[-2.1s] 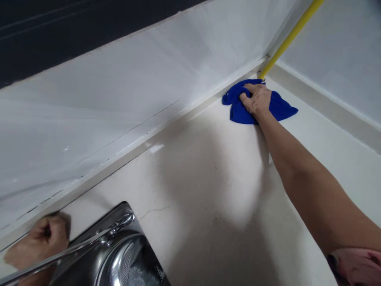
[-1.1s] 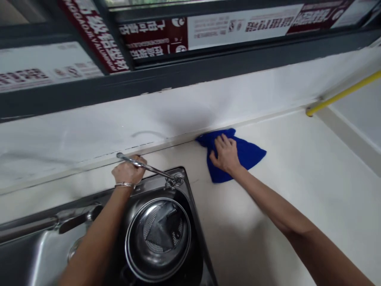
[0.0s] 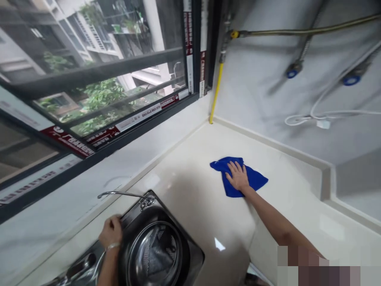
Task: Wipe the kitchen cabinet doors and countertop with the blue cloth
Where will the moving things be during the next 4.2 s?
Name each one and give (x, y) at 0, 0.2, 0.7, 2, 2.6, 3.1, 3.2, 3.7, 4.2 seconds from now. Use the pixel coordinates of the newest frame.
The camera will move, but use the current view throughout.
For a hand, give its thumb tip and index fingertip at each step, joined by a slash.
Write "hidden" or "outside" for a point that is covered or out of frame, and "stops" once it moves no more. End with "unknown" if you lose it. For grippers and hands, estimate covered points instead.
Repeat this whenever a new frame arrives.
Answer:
blue cloth: (238, 176) (258, 190) (284, 250) (292, 195) (262, 162) (228, 181) (230, 191) (260, 225) (258, 229)
left hand: (116, 216)/(120, 218) (146, 218)/(149, 218) (191, 192)/(191, 194) (191, 187)/(188, 191) (190, 190)/(187, 196) (190, 190)/(189, 194) (190, 190)/(190, 194) (253, 223)/(250, 211) (244, 238)/(248, 222)
right hand: (227, 172)/(228, 164) (246, 186)/(246, 176) (270, 247)/(263, 226) (280, 184)/(286, 176) (250, 155)/(256, 149) (218, 181)/(217, 168) (219, 192)/(217, 178) (247, 222)/(239, 206) (310, 267)/(302, 250)

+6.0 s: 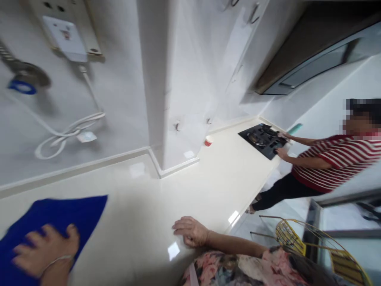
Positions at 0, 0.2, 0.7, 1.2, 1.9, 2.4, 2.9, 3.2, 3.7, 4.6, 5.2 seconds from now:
blue cloth: hidden (73, 246) (149, 256) (145, 215) (125, 185) (3, 268) outside outside outside (120, 259) outside
right hand: (184, 239)/(174, 235) (188, 239)/(176, 237) (189, 234)/(179, 232) (192, 230)/(182, 223) (193, 228)/(184, 223) (194, 226)/(186, 222) (192, 228)/(185, 224) (192, 229)/(184, 224) (188, 229)/(179, 221) (190, 227)/(182, 220) (191, 229)/(185, 224)

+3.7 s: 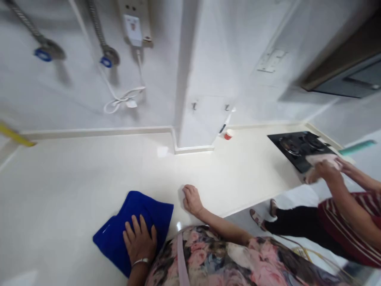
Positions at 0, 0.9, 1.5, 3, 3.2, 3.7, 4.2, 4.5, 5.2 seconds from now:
blue cloth: (135, 230) (135, 197) (61, 260) (156, 182) (151, 199) (138, 220) (120, 208) (128, 221) (130, 232)
left hand: (150, 227)/(138, 215) (139, 199)/(135, 187) (79, 252)/(58, 252) (163, 185)/(158, 175) (161, 202)/(155, 190) (142, 223)/(139, 209) (127, 209)/(118, 201) (136, 225)/(126, 215) outside
right hand: (186, 199)/(181, 190) (189, 198)/(183, 190) (189, 200)/(185, 194) (188, 199)/(182, 189) (187, 198)/(182, 189) (189, 199)/(183, 190) (190, 199)/(185, 192) (191, 199)/(186, 192) (125, 230)/(114, 222)

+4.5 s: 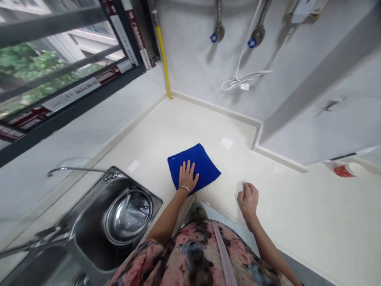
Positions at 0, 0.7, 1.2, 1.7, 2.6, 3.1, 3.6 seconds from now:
blue cloth: (193, 168) (193, 174) (195, 172) (195, 172) (158, 181) (136, 165) (129, 158)
left hand: (197, 174)/(193, 163) (146, 242)/(134, 233) (137, 264)/(128, 258) (139, 267)/(130, 260) outside outside outside
right hand: (243, 192)/(242, 183) (192, 171)/(189, 161) (188, 171)/(185, 161) (190, 171)/(187, 161) (151, 188)/(147, 177) (131, 170)/(125, 165) (117, 165)/(113, 161)

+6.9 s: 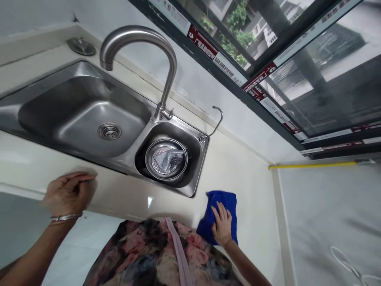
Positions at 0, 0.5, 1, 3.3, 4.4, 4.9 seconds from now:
blue cloth: (219, 217) (217, 167) (215, 144) hidden hidden hidden
right hand: (214, 222)/(211, 206) (212, 167)/(214, 156) (211, 142)/(210, 134) unknown

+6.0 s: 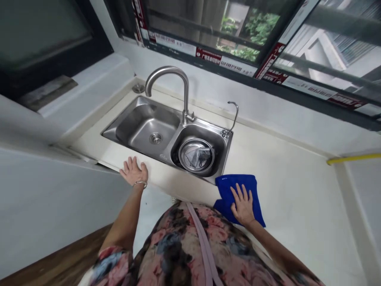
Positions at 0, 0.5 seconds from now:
blue cloth: (239, 199) (216, 189)
right hand: (233, 204)/(231, 188) (209, 198)/(203, 184)

